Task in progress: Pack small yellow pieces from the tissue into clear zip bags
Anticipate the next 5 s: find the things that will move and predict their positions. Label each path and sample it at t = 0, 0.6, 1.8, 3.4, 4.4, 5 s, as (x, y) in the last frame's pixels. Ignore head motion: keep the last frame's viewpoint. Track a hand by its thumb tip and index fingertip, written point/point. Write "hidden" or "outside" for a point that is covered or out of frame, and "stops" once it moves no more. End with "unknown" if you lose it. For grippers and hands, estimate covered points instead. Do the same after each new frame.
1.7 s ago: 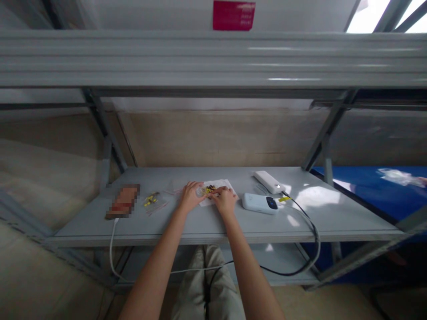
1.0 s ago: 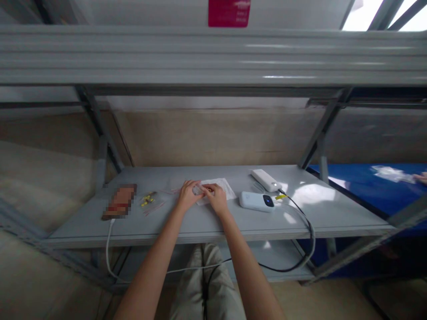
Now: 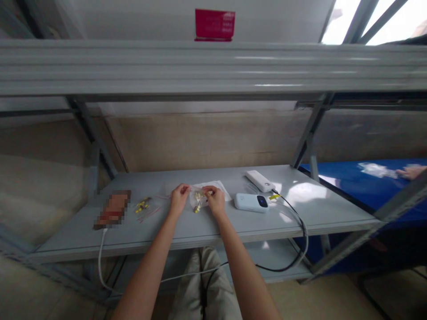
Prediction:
left hand: (190, 188)/(190, 189) (195, 191)/(193, 193) (197, 193)/(194, 194) (162, 207)/(165, 204) (170, 193)/(170, 194) (170, 193)/(170, 192)
right hand: (206, 192)/(203, 189) (200, 194)/(199, 194) (197, 194)/(198, 195) (214, 187)/(211, 190) (213, 188)/(209, 191) (260, 175)/(262, 171)

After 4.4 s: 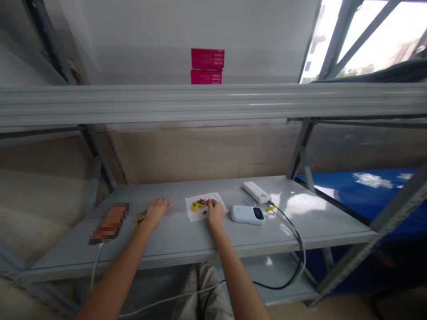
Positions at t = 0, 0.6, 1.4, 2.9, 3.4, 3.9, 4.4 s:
clear zip bag: (172, 206) (172, 206) (172, 206) (172, 206) (174, 206) (173, 201) (188, 193)
white power bank: (256, 192) (254, 189) hidden (271, 195) (264, 192) (260, 194) (262, 194)
left hand: (168, 206)/(168, 206) (167, 206)/(168, 205) (166, 204)/(166, 203) (170, 206)/(170, 207) (169, 206)/(170, 207) (166, 203)/(168, 203) (180, 200)/(182, 200)
right hand: (210, 199)/(207, 203) (255, 187)/(257, 183) unknown

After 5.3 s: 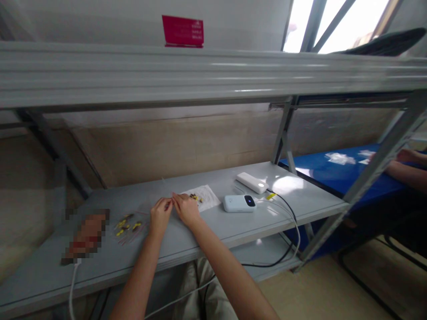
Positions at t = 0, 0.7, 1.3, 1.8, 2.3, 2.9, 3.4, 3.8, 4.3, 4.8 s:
clear zip bag: (168, 193) (173, 200) (173, 201) (173, 202) (174, 202) (170, 202) (172, 201) (172, 202) (164, 200) (169, 202)
left hand: (171, 201)/(174, 203) (173, 203)/(172, 205) (171, 202)/(171, 206) (170, 207)/(174, 193) (179, 205)/(175, 192) (176, 204)/(172, 191) (179, 205)/(172, 192) (180, 206)/(173, 194) (172, 200)/(159, 190) (179, 204)/(170, 193)
right hand: (173, 200)/(171, 194) (175, 201)/(177, 205) (177, 201)/(178, 204) (178, 199)/(178, 202) (180, 196)/(178, 200) (186, 204)/(187, 203) (185, 201)/(185, 202) (186, 194)/(184, 196) (189, 206)/(190, 206) (191, 200)/(190, 199)

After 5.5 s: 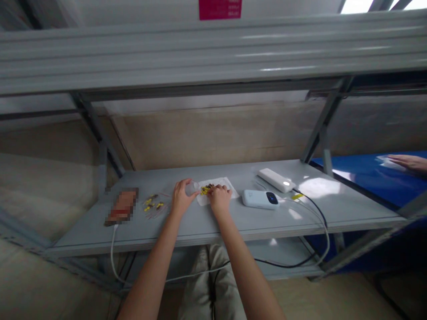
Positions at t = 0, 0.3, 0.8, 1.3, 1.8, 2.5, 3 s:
right hand: (210, 193)/(210, 193) (209, 187)/(208, 187) (212, 189)/(211, 190) (215, 188)/(215, 187) (207, 186)/(206, 187) (216, 187)/(215, 188) (201, 184)/(198, 189)

